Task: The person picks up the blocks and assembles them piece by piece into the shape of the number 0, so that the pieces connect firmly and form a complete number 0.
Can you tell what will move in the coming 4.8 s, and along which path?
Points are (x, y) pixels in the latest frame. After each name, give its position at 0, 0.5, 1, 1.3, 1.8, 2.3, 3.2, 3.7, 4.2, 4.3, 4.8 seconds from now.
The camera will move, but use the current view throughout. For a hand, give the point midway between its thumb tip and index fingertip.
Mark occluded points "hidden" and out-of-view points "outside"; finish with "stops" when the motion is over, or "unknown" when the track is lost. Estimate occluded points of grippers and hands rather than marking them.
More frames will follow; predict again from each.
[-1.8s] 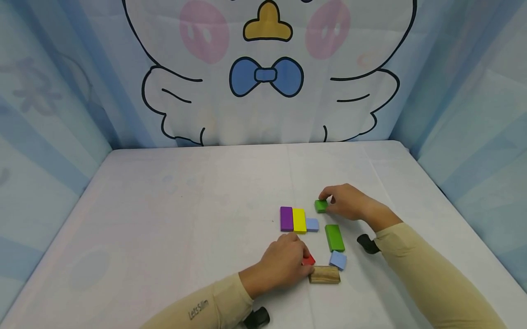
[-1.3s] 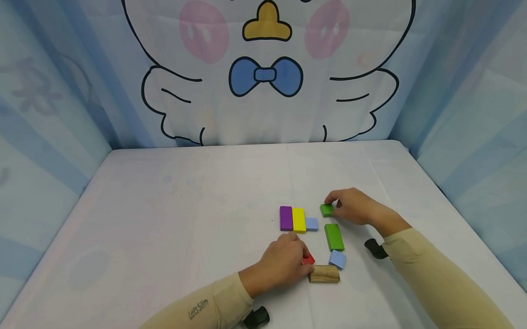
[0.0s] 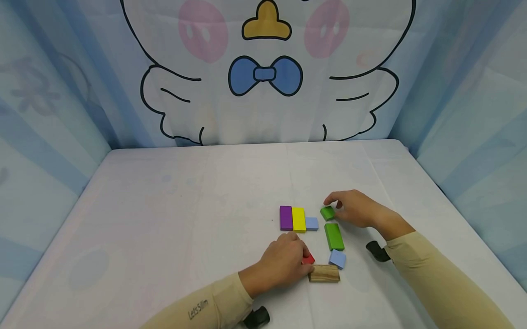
right hand: (329, 208) (325, 210) (324, 210) (324, 211) (324, 212) (324, 213) (322, 214) (322, 213) (327, 214) (328, 217) (331, 231)

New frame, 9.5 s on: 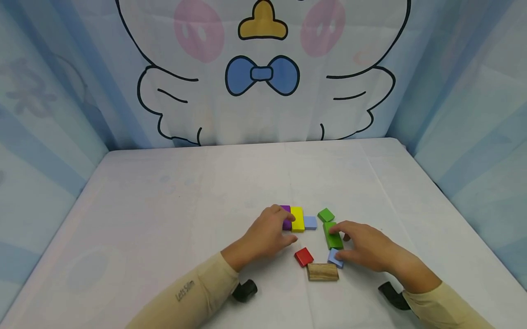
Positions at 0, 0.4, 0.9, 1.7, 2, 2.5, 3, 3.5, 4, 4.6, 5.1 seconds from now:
purple rectangular block: (285, 218) (285, 218) (284, 218) (281, 224) (282, 233) (288, 240) (290, 235) (292, 232) (294, 230) stops
yellow rectangular block: (297, 219) (297, 219) (297, 219) (297, 219) (297, 219) (297, 219) (298, 214) (298, 211) stops
left hand: (295, 229) (289, 219) (288, 216) (285, 224) (286, 233) (290, 240) (294, 235) (295, 232) stops

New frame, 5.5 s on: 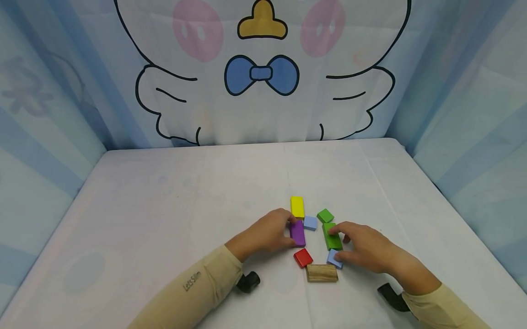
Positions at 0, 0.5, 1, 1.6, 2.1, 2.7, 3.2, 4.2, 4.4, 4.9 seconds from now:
yellow rectangular block: (297, 207) (297, 207) (297, 207) (297, 207) (297, 207) (297, 203) (298, 199) (298, 196) (298, 194) (298, 191)
left hand: (297, 233) (298, 234) (298, 235) (300, 233) (303, 228) (307, 225) (309, 222) (315, 217) (314, 215) (309, 212)

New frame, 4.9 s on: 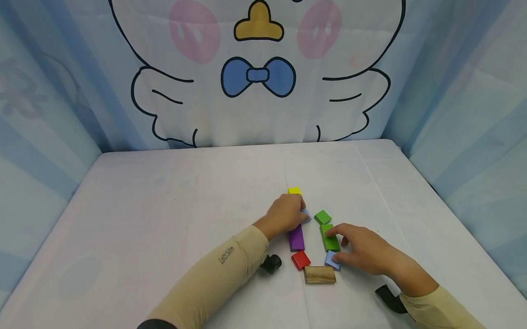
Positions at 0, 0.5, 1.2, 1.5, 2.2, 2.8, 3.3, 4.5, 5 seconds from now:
left hand: (307, 213) (305, 212) (302, 213) (301, 214) (299, 213) (299, 213) (299, 210) (299, 196) (300, 195)

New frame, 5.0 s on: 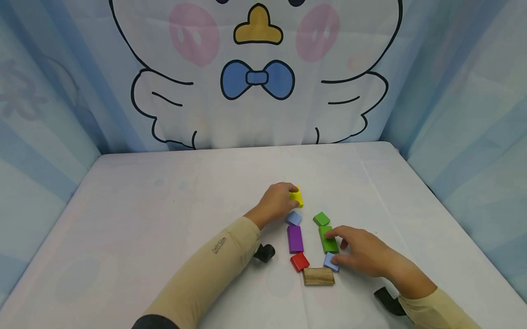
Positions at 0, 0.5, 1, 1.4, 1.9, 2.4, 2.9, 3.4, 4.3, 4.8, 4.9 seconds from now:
yellow rectangular block: (296, 197) (296, 198) (298, 196) (303, 196) (306, 199) (307, 203) (307, 204) (307, 207) (308, 209) (309, 209) hidden
left hand: (299, 197) (299, 193) (303, 193) (303, 195) (303, 198) (303, 200) (305, 201) (305, 203) stops

